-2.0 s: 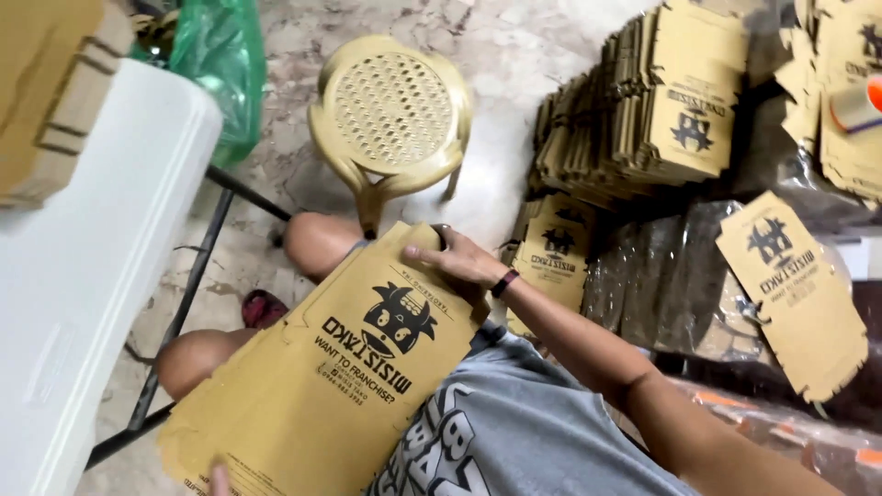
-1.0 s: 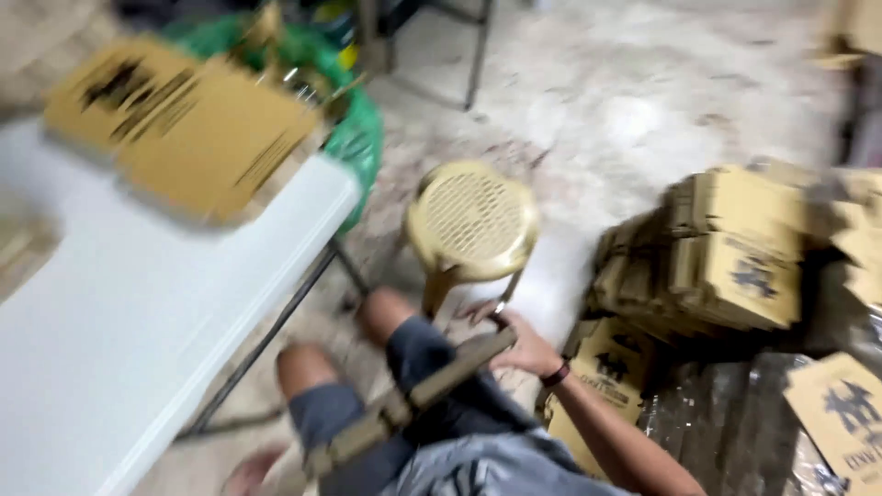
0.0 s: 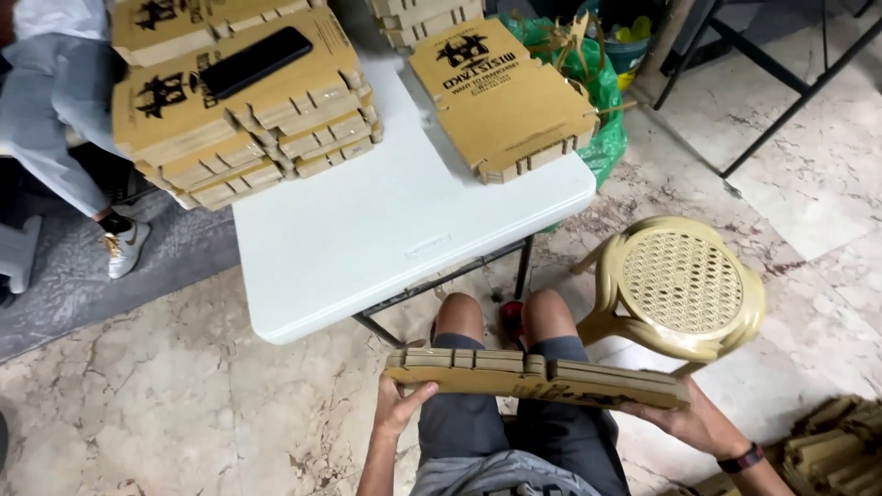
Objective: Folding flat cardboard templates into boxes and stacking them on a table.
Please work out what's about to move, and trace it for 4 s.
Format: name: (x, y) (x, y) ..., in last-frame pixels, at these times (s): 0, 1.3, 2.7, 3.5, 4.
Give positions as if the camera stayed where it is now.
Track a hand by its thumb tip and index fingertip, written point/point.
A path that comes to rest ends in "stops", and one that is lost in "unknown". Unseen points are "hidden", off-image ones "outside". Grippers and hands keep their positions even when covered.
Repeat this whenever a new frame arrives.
bunch of flat printed cardboard templates: (535, 378) (523, 374) (505, 81) (494, 72) (497, 79)
left hand: (434, 382)/(420, 345) (426, 387)/(396, 355) unknown
right hand: (621, 412)/(615, 392) (656, 397)/(674, 356) (551, 129)/(550, 156) (563, 130)/(586, 148) (538, 11)/(542, 29)

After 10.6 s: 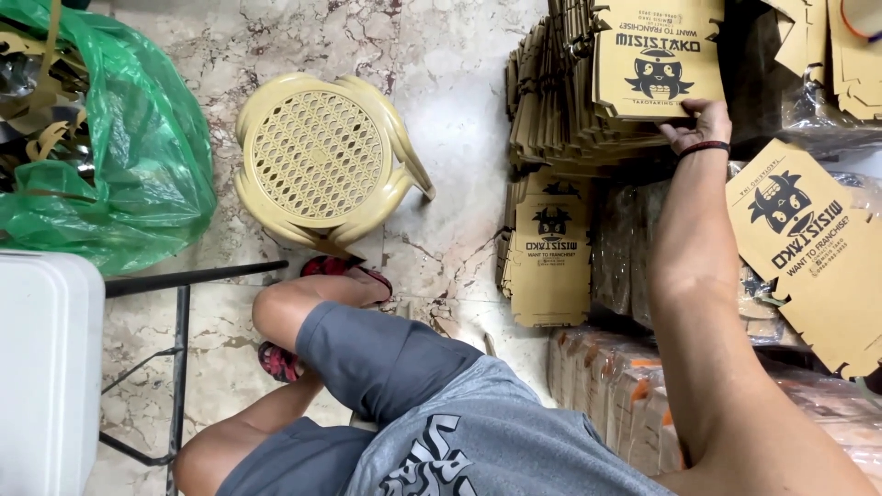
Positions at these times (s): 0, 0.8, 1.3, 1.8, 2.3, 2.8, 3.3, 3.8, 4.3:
bunch of flat printed cardboard templates: (659, 48) outside outside (395, 343) (308, 400) (307, 439) (317, 425) (309, 399) (288, 378)
right hand: (687, 105)/(689, 101) (751, 12)/(737, 2) (771, 12)/outside (429, 299)/(421, 302) (308, 427)/(287, 428) (285, 456)/(249, 402) (307, 437)/(282, 402) (330, 394)/(318, 375) (356, 352)/(350, 336)

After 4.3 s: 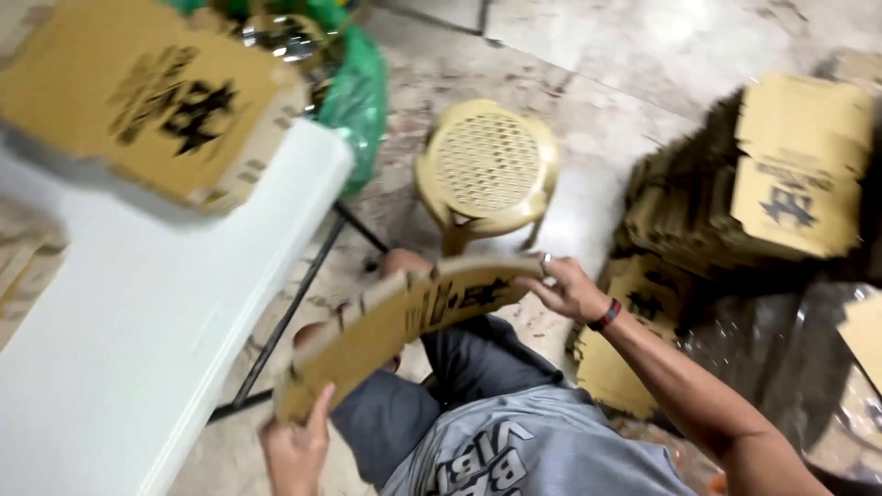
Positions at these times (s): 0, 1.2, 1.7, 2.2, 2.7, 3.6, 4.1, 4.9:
bunch of flat printed cardboard templates: (407, 314) (493, 143) stops
bunch of flat printed cardboard templates: (802, 163) (802, 163) (802, 163) (802, 163) (813, 132) (821, 132) (804, 138) (740, 80)
left hand: (334, 392)/(317, 401) (406, 304)/(397, 276) (450, 282)/(456, 270) (674, 219)/(654, 190) (762, 184)/(715, 185) (737, 221)/(696, 220) (737, 150)/(680, 175) (632, 122)/(612, 118)
right hand: (519, 281)/(517, 269) (597, 219)/(592, 235) (692, 285)/(698, 295) (826, 226)/(841, 254) (806, 236)/(819, 265) (804, 264)/(778, 258) (767, 269)/(764, 267) (734, 251)/(739, 236)

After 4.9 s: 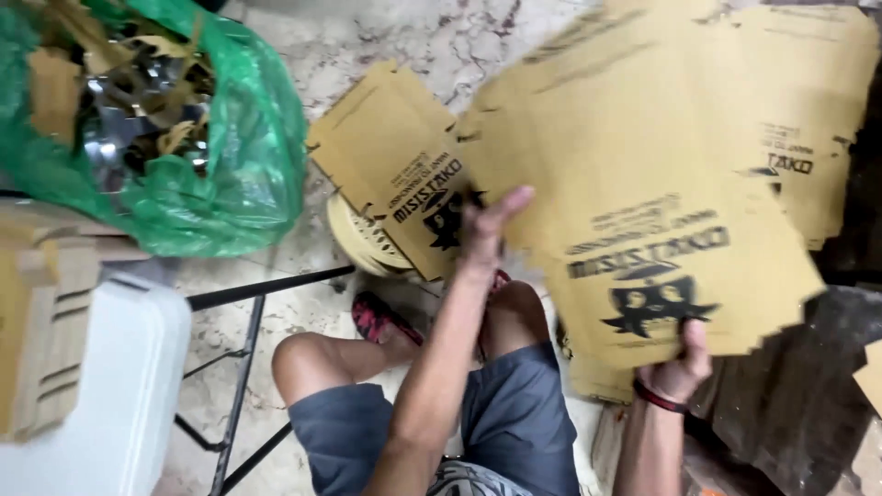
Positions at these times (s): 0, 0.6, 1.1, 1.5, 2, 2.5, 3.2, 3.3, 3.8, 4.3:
bunch of flat printed cardboard templates: (634, 193) (402, 167) (408, 173) (412, 170) (423, 174) (428, 169) (431, 174) (431, 173) (427, 175) (414, 175)
left hand: (526, 188)/(511, 164) (342, 183)/(305, 192) (336, 199)/(324, 204) (316, 124)/(250, 91) (344, 133)/(324, 120) (355, 131)/(322, 107) (355, 132)/(322, 103) (355, 131)/(320, 95) (353, 131)/(323, 99) (350, 124)/(329, 101)
right hand: (692, 322)/(706, 284) (453, 236)/(474, 233) (467, 239)/(486, 273) (477, 259)/(498, 258) (471, 260)/(501, 253) (467, 260)/(503, 242) (474, 236)/(492, 248) (472, 240)/(498, 241) (467, 242)/(524, 222) (638, 228)/(643, 234)

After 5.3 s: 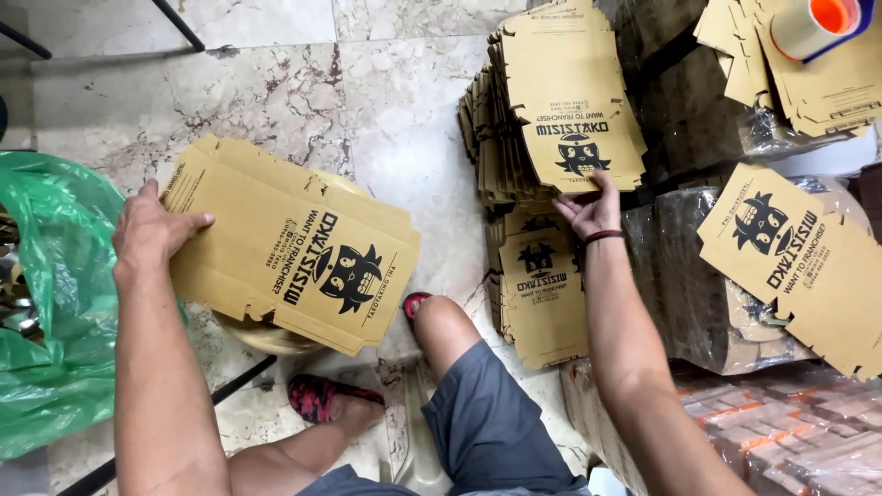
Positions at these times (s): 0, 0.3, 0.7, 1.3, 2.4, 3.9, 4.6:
bunch of flat printed cardboard templates: (571, 99) (585, 86) outside (311, 159) (277, 252) (264, 259) outside
left hand: (209, 217)/(151, 180) (212, 220)/(135, 182) (338, 367)/(315, 349) (281, 410)/(241, 387) (183, 228)/(124, 193) (183, 230)/(161, 233) outside
right hand: (588, 172)/(586, 178) (608, 140)/(608, 144) (655, 5)/(641, 17) (433, 242)/(432, 225) (374, 306)/(401, 316) (381, 297)/(407, 304) (477, 389)/(465, 369)

